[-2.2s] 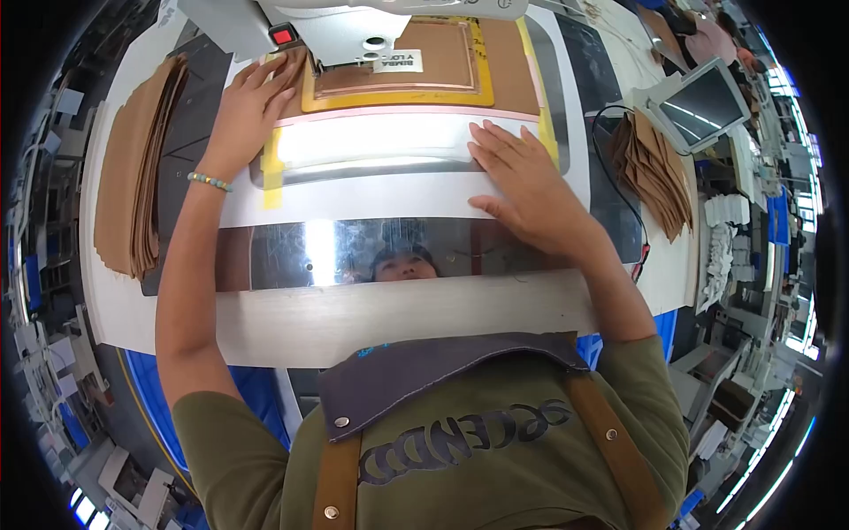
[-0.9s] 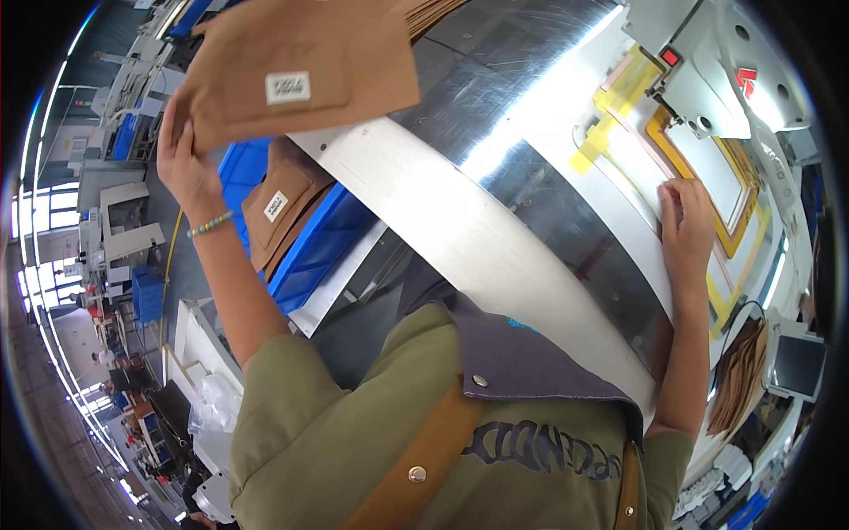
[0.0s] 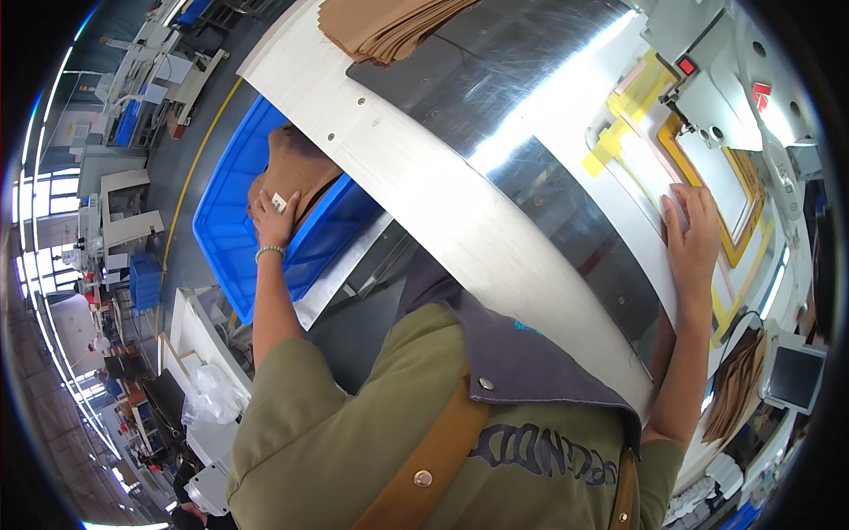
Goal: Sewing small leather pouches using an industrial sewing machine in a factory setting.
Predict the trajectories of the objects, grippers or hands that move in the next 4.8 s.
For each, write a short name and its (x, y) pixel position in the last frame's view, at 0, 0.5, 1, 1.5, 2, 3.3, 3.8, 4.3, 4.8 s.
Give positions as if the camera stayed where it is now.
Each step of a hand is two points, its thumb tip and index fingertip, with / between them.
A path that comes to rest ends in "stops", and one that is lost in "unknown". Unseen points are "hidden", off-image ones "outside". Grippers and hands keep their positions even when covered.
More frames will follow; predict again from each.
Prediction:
left hand: (297, 195)/(263, 188) (370, 51)/(372, 28) (643, 213)/(665, 185) (649, 156)/(651, 141) (628, 173)/(643, 132) (639, 170)/(651, 124) (635, 164)/(653, 121) (635, 158)/(646, 122) (640, 165)/(644, 128)
right hand: (670, 200)/(677, 191) (671, 200)/(677, 197) (671, 200)/(675, 198) (730, 177)/(724, 177) (697, 181)/(699, 189) (730, 230)/(726, 230) (728, 233)/(724, 231) (727, 228)/(719, 232) (706, 159)/(696, 160)

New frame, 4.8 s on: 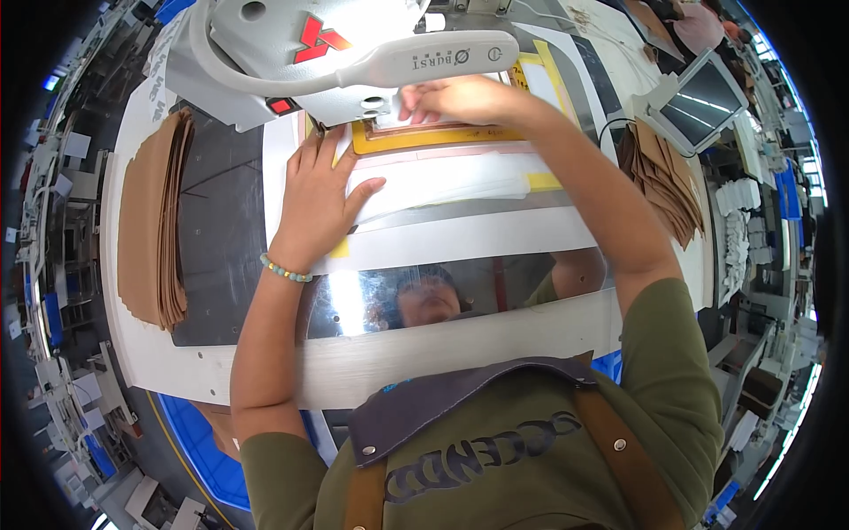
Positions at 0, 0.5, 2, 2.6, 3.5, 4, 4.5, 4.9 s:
plain brown leather panel: (143, 219) (143, 219) (135, 220) (224, 196) (244, 186) (262, 182) (304, 158) (433, 105)
left hand: (378, 181)/(356, 144) (373, 177)/(353, 138) (139, 203)/(146, 198) (263, 227)/(280, 198) (186, 279)/(180, 244) (190, 269)/(181, 233) (236, 253)/(237, 230) (315, 178)/(333, 151)
right hand: (418, 101)/(411, 114) (398, 116)/(392, 114) (510, 97)/(506, 92) (459, 140)/(455, 132) (360, 181)/(356, 180) (393, 172)/(397, 172) (441, 162)/(446, 164) (561, 155)/(561, 153)

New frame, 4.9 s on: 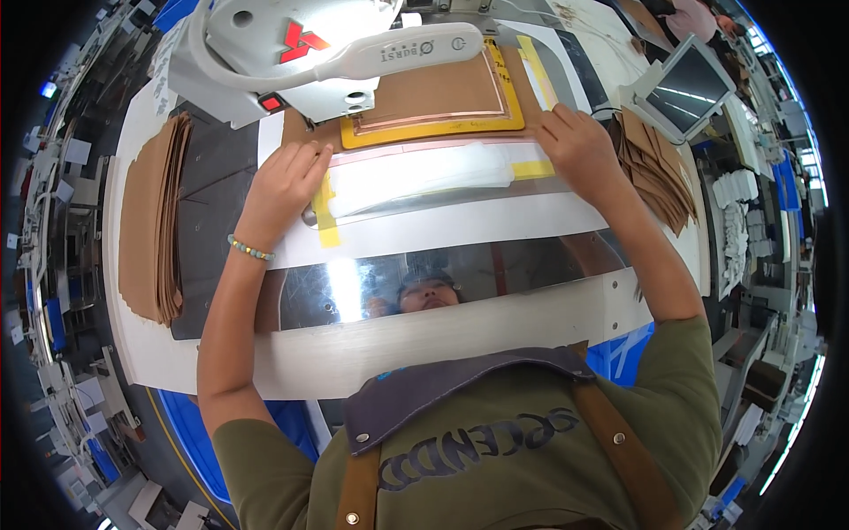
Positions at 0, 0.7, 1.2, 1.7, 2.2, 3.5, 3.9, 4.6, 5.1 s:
plain brown leather panel: (418, 99) (441, 99) (429, 98) (416, 101) (418, 99) (451, 100) stops
brown pocket piece with white label: hidden hidden hidden hidden hidden (661, 155) (539, 68) (402, 100) (401, 99)
left hand: (309, 173)/(325, 147) (328, 184)/(332, 143) (315, 180)/(317, 146) (323, 186)/(318, 153) (320, 189)/(316, 154) (294, 185)/(299, 153) (299, 155)/(299, 131) (341, 124)/(357, 108) (284, 105)/(288, 96)
right hand: (546, 143)/(545, 142) (542, 158)/(549, 126) (545, 153)/(545, 120) (545, 156)/(541, 125) (542, 159)/(535, 127) (678, 164)/(678, 169) (561, 71)/(551, 60) (413, 89)/(410, 90) (404, 120)/(372, 120)

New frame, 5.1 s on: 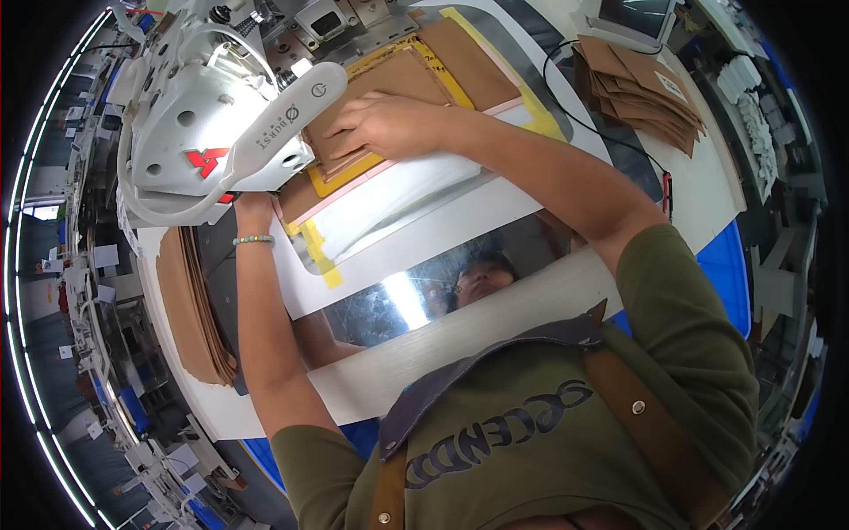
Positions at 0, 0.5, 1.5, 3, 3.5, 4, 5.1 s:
brown pocket piece with white label: (365, 119) (371, 117) (364, 113) (404, 159) (407, 160) (397, 165) (310, 219)
left hand: (267, 165)/(267, 154) (309, 146)/(315, 127) (298, 167)/(296, 148) (356, 221)/(363, 188) (370, 217)/(370, 181) (369, 210)/(366, 178) (252, 188)/(249, 198)
right hand: (368, 143)/(340, 155) (366, 146)/(338, 159) (356, 150)/(336, 161) (470, 130)/(442, 116) (469, 128)/(440, 112) (452, 133)/(428, 115) (378, 150)/(369, 142)

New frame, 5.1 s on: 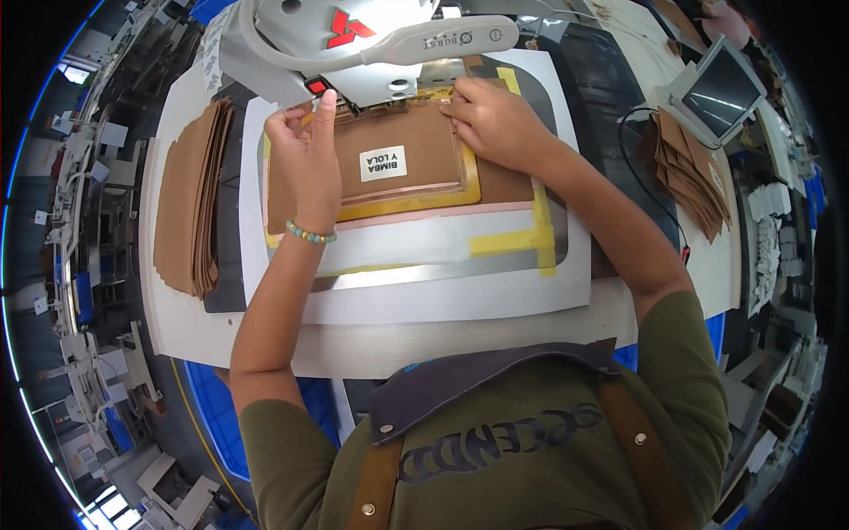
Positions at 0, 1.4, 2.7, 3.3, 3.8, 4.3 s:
left hand: (325, 99)/(311, 109) (394, 160)/(397, 128) (395, 160)/(404, 123) (396, 163)/(404, 124) (394, 164)/(403, 128) (395, 167)/(404, 131)
right hand: (454, 120)/(448, 110) (415, 116)/(419, 105) (421, 111)/(428, 110) (439, 127)/(415, 113) (427, 128)/(418, 111) (471, 120)/(450, 105)

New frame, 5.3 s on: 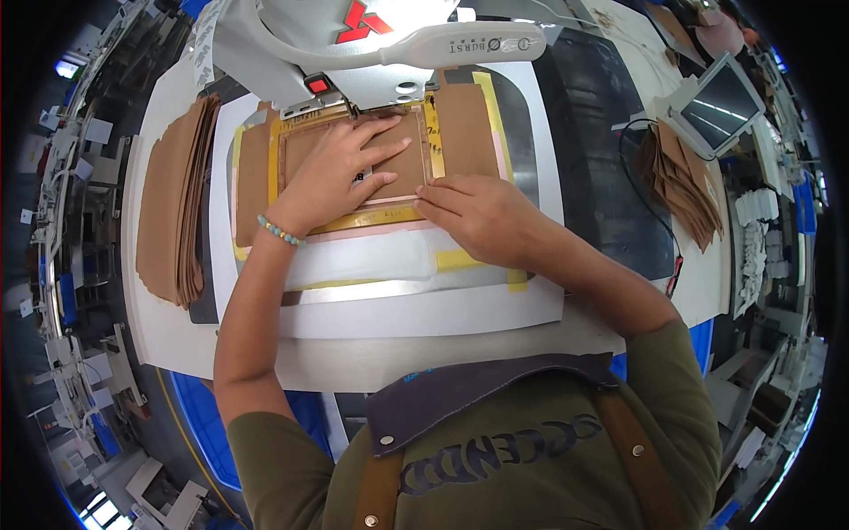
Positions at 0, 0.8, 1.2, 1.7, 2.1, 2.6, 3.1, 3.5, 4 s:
left hand: (389, 177)/(408, 143) (377, 185)/(396, 154) (375, 225)/(399, 192) (382, 224)/(402, 187) (379, 215)/(402, 185) (375, 198)/(402, 174) (375, 171)/(398, 148) (375, 149)/(392, 124) (354, 138)/(358, 115)
right hand: (444, 221)/(426, 204) (439, 219)/(422, 209) (476, 167)/(447, 152) (427, 154)/(413, 142) (443, 213)/(426, 205) (438, 212)/(424, 203) (446, 188)/(428, 179) (467, 162)/(455, 158) (456, 167)/(447, 163)

